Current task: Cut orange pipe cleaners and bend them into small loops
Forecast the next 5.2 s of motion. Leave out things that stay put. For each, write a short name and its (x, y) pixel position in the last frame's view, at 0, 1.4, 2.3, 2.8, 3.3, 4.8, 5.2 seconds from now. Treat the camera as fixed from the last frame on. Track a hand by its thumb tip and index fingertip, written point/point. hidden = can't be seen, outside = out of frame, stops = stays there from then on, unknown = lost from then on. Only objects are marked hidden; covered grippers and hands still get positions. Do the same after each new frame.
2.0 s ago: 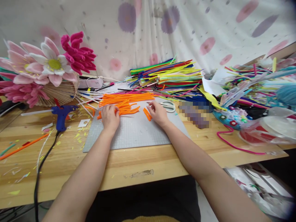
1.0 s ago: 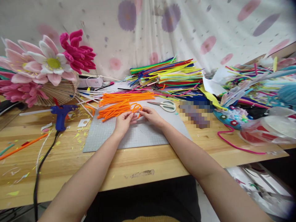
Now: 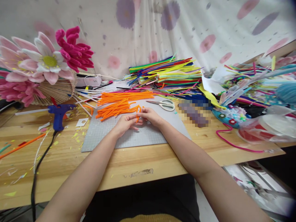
short orange pipe cleaner: (138, 112) (138, 113) (140, 116) (154, 112) hidden hidden hidden
left hand: (140, 119)/(142, 118) (142, 123)/(142, 122) (145, 125)/(144, 124) (126, 113)/(127, 109) (126, 109)/(128, 109) (130, 112)/(131, 111) (137, 114)/(138, 115)
right hand: (136, 114)/(140, 116) (139, 108)/(136, 112) (138, 109)/(139, 111) (149, 105)/(150, 107) (138, 108)/(137, 103) (141, 105)/(140, 105) (136, 111)/(137, 112)

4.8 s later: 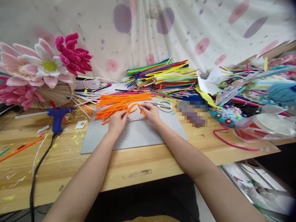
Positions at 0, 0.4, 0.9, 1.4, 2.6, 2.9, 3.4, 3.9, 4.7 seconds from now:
short orange pipe cleaner: (133, 105) (132, 110) (133, 111) (131, 112) (139, 113) (139, 111) (139, 112) (150, 110) hidden
left hand: (129, 114)/(130, 112) (136, 115)/(137, 116) (138, 118)/(138, 118) (138, 120)/(139, 121) (136, 120)/(138, 117) (135, 120)/(139, 117) (136, 119)/(137, 117) (133, 111)/(135, 114) (121, 111)/(122, 110)
right hand: (139, 106)/(138, 107) (134, 112)/(135, 113) (133, 113)/(136, 113) (133, 114)/(135, 114) (139, 108)/(135, 107) (139, 106)/(138, 107) (139, 104)/(140, 106) (146, 101)/(149, 105) (139, 107)/(139, 102)

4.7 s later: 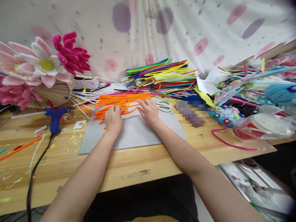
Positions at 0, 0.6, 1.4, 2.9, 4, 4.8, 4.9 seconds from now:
short orange pipe cleaner: (131, 106) (132, 101) (131, 108) (138, 113) (150, 112) hidden hidden
left hand: (119, 111)/(121, 110) (127, 111)/(128, 110) (135, 116)/(136, 116) (140, 121)/(140, 122) (114, 114)/(114, 112) (124, 112)/(126, 109) (131, 115)/(132, 113)
right hand: (138, 107)/(138, 102) (137, 104)/(139, 107) (132, 110)/(135, 112) (138, 104)/(137, 107) (150, 101)/(149, 103) (139, 106)/(139, 109) (137, 107)/(138, 110)

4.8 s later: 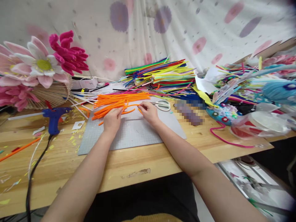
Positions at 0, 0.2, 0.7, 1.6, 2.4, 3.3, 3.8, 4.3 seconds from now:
short orange pipe cleaner: (131, 105) (132, 106) (131, 109) (134, 111) (136, 112) (152, 113) hidden hidden
left hand: (123, 112)/(125, 108) (130, 114)/(131, 112) (136, 117)/(136, 116) (136, 119)/(137, 118) (137, 119)/(138, 118) (122, 113)/(120, 112) (116, 111)/(116, 111) (123, 110)/(123, 110)
right hand: (138, 106)/(138, 108) (136, 106)/(137, 110) (132, 110)/(134, 112) (136, 107)/(133, 109) (136, 105)/(135, 107) (149, 107)/(149, 108) (146, 103)/(145, 99) (138, 106)/(137, 105)

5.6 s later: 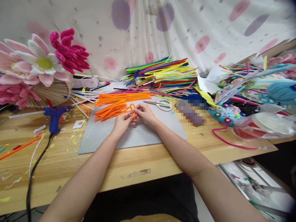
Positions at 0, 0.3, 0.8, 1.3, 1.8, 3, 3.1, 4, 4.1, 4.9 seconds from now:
short orange pipe cleaner: (132, 109) (132, 110) (131, 111) (136, 114) (138, 114) (150, 111) hidden hidden hidden hidden
left hand: (137, 116)/(136, 112) (138, 117)/(138, 115) (139, 120)/(137, 119) (137, 122)/(138, 119) (138, 122)/(140, 119) (117, 115)/(115, 115) (116, 114)/(115, 115) (122, 111)/(124, 109) (121, 110)/(123, 108) (135, 116)/(137, 116)
right hand: (132, 109)/(136, 111) (132, 111)/(136, 112) (130, 113)/(134, 113) (137, 109)/(133, 110) (136, 106)/(135, 108) (146, 102)/(145, 103) (148, 101)/(147, 100) (138, 105)/(138, 107) (139, 104)/(138, 106) (132, 112)/(132, 114)

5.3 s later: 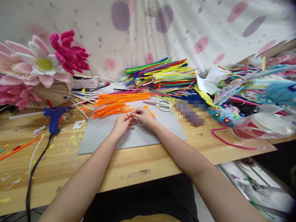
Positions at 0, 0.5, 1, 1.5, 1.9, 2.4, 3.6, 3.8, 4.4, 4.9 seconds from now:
short orange pipe cleaner: (128, 112) (127, 113) (133, 113) (137, 114) (140, 115) (151, 110) hidden hidden hidden hidden
short orange pipe cleaner: hidden hidden hidden hidden hidden hidden (130, 108) (129, 104) (126, 109) (126, 112)
left hand: (134, 118)/(135, 119) (136, 119)/(137, 118) (137, 120)/(138, 120) (140, 123)/(141, 121) (144, 123)/(143, 123) (125, 111)/(125, 109) (124, 111)/(127, 110) (124, 111)/(127, 112) (131, 116)/(132, 117) (133, 119)/(133, 120)
right hand: (131, 114)/(132, 116) (131, 115)/(131, 117) (135, 109)/(132, 110) (136, 106)/(133, 109) (137, 106)/(137, 108) (147, 102)/(146, 105) (136, 106)/(136, 110) (135, 101)/(135, 105) (128, 109)/(131, 112) (128, 110)/(129, 113)

